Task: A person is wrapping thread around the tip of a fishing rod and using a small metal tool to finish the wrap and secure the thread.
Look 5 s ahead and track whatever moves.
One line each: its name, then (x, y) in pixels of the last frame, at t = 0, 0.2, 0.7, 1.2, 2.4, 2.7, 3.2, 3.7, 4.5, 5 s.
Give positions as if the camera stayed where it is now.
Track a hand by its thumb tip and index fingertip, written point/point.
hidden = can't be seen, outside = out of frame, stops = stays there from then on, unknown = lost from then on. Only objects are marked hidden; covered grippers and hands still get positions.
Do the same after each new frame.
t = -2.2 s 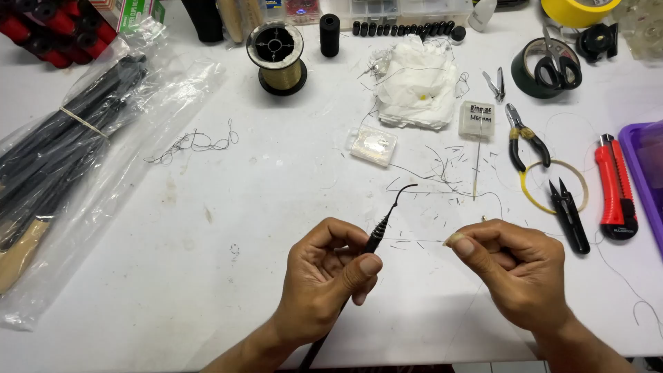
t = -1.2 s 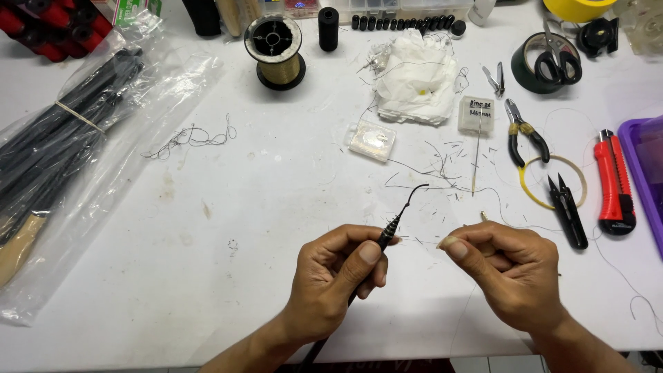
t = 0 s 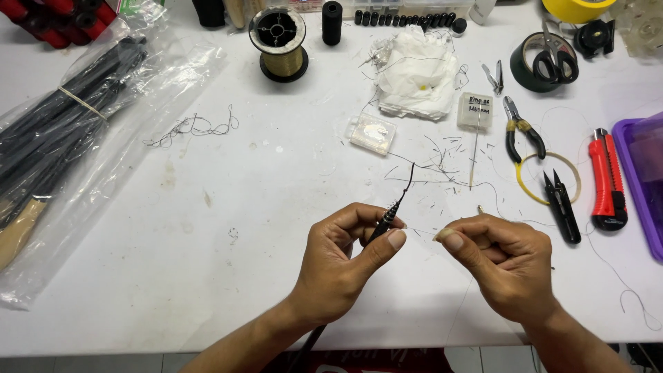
black telescopic fishing rod with wooden handle: (350, 278) (350, 278) (348, 278) (340, 276) (333, 273) (336, 273) stops
long thin metal needle: (476, 149) (476, 149) (476, 149) (474, 149) (421, 147) (422, 147) (463, 203) (444, 254) (440, 249) (453, 246)
left hand: (401, 235)/(402, 229) (402, 237)/(404, 232) (405, 235)/(404, 234) (392, 228)/(393, 233) (385, 224)/(384, 230) (390, 225)/(388, 230) stops
right hand: (449, 238)/(444, 239) (450, 237)/(444, 240) (447, 239)/(442, 241) (477, 144)/(482, 139) (428, 148)/(433, 153) (427, 148)/(434, 155) (482, 210)/(484, 220) (462, 255)/(468, 251) (456, 250)/(464, 247) (474, 247)/(481, 246)

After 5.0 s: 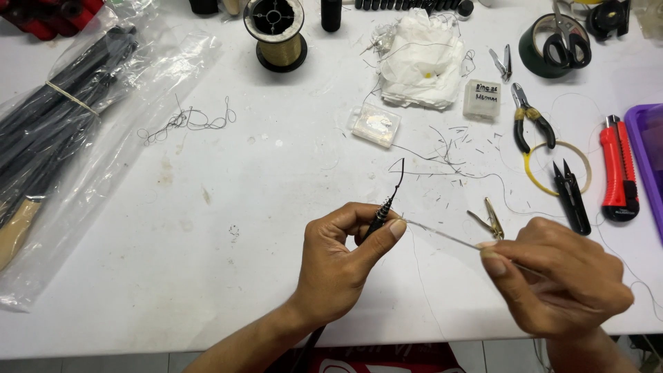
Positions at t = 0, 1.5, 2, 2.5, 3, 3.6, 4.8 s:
long thin metal needle: (464, 243) (456, 165) (482, 178) (485, 178) (500, 184) (475, 265) (476, 262)
left hand: (400, 226)/(399, 228) (398, 223)/(399, 229) (398, 222)/(398, 226) (400, 221)/(398, 219) (389, 220)/(377, 253) (400, 238)/(385, 205) (400, 238)/(383, 218)
right hand: (487, 245)/(494, 244) (465, 166)/(469, 171) (487, 180)/(491, 181) (488, 180)/(492, 181) (504, 188)/(510, 195) (486, 260)/(495, 254) (482, 254)/(489, 249)

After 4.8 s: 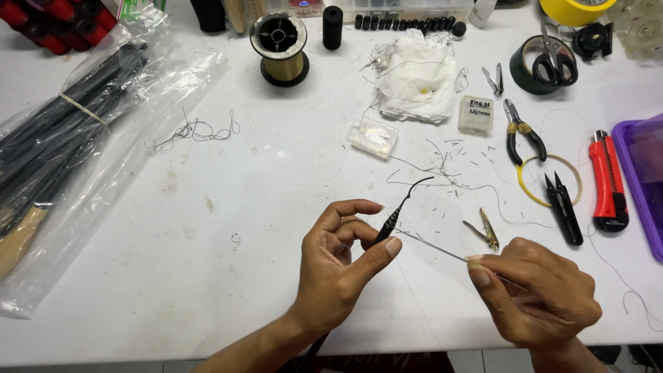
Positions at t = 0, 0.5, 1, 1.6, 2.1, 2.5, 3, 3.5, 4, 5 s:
black telescopic fishing rod with wooden handle: (350, 285) (348, 285) (348, 290) (349, 296) (351, 297) (352, 300) (354, 298) (355, 298) (346, 293) (330, 301)
long thin metal needle: (460, 259) (498, 152) (475, 147) (477, 153) stops
gold nail clipper: (487, 231) (487, 231) (487, 231) (479, 231) (464, 251) (435, 258) (429, 258) (426, 255) (458, 232) (499, 234)
left hand: (395, 244)/(378, 225) (387, 237)/(385, 214) (385, 230)/(387, 217) (402, 251)/(396, 237) (405, 257)/(405, 257) (407, 262)/(409, 254) (408, 261)/(410, 256) (409, 262)/(411, 257) (402, 253)/(401, 249) (385, 235)/(387, 235)
right hand: (474, 260)/(480, 255) (496, 158)/(499, 161) (469, 151)/(488, 158) (473, 241)/(486, 239) (463, 265)/(507, 206) (435, 280)/(482, 259) (430, 282)/(475, 263) (431, 284)/(473, 266) (455, 254)/(493, 222) (405, 256)/(395, 259)

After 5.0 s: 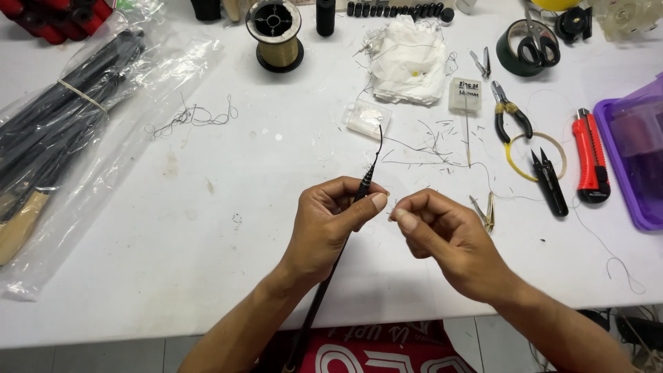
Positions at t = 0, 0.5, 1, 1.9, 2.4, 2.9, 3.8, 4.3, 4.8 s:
black telescopic fishing rod with wooden handle: (334, 261) (350, 265) (351, 268) (347, 272) (356, 260) (361, 244) stops
left hand: (384, 198)/(385, 199) (368, 181)/(392, 175) (359, 174)/(388, 176) (384, 226)/(377, 217) (397, 210)/(392, 205) (390, 212)/(373, 185) (393, 211)/(390, 193) (391, 211)/(388, 191) (388, 216)/(385, 192)
right hand: (403, 218)/(394, 223) (416, 201)/(408, 203) (402, 202)/(391, 202) (390, 198)/(383, 199) (439, 187)/(430, 186) (430, 210)/(432, 212) (426, 213)/(425, 217) (426, 212)/(425, 216) (430, 205)/(430, 213)

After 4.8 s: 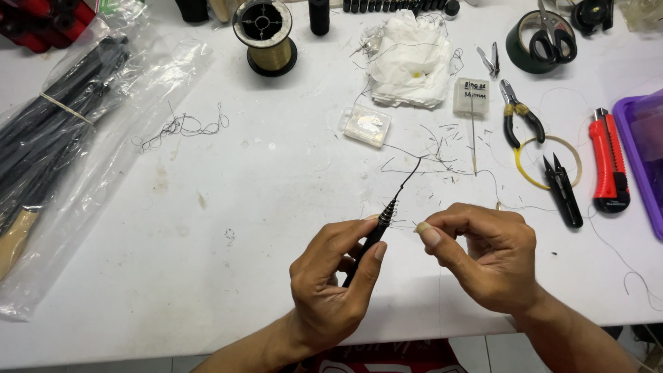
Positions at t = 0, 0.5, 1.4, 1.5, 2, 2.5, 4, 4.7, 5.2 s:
black telescopic fishing rod with wooden handle: (349, 280) (344, 284) (340, 283) (340, 281) (329, 276) stops
long thin metal needle: (473, 136) (473, 136) (473, 136) (473, 136) (473, 130) (426, 137) (429, 240) (426, 238) (492, 165)
left hand: (379, 245)/(374, 221) (377, 252)/(372, 228) (367, 245)/(361, 219) (367, 245)/(360, 218) (355, 237)/(347, 210) (356, 237)/(349, 211) (362, 242)/(353, 215) stops
right hand: (426, 230)/(426, 239) (409, 235)/(409, 243) (376, 293)/(379, 280) (398, 243)/(398, 231) (474, 135)/(482, 142) (430, 138)/(437, 144) (449, 242)/(458, 234) (449, 239)/(458, 231) (505, 170)/(512, 182)

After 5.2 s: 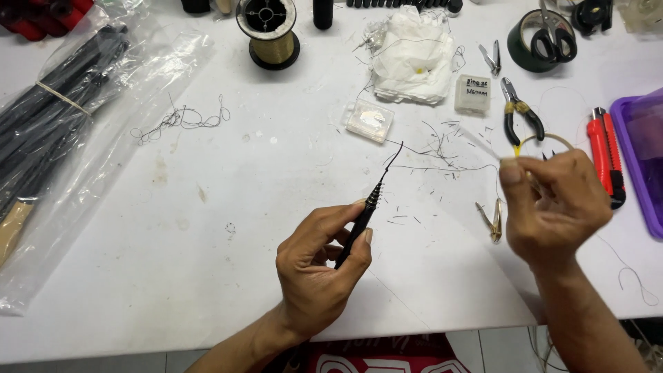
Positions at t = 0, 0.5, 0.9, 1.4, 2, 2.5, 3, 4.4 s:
black telescopic fishing rod with wooden handle: (337, 267) (319, 268) (291, 250) (307, 241) (304, 241) (300, 240) stops
long thin metal needle: (499, 159) (476, 129) stops
gold nail clipper: (492, 221) (492, 221) (492, 221) (499, 203) (483, 197) (432, 190) (428, 190) (424, 200)
left hand: (367, 234)/(360, 204) (361, 242)/(371, 218) (355, 229)/(383, 209) (384, 226)/(413, 205) (382, 224)/(402, 192) (382, 224)/(408, 194) (381, 222)/(409, 194) (383, 222)/(404, 197)
right hand: (510, 165)/(516, 177) (476, 128)/(484, 138) (478, 198)/(495, 183) (489, 221)/(497, 222) (482, 216)/(495, 169) (436, 225)/(443, 173) (434, 226)/(445, 174) (437, 224)/(449, 187)

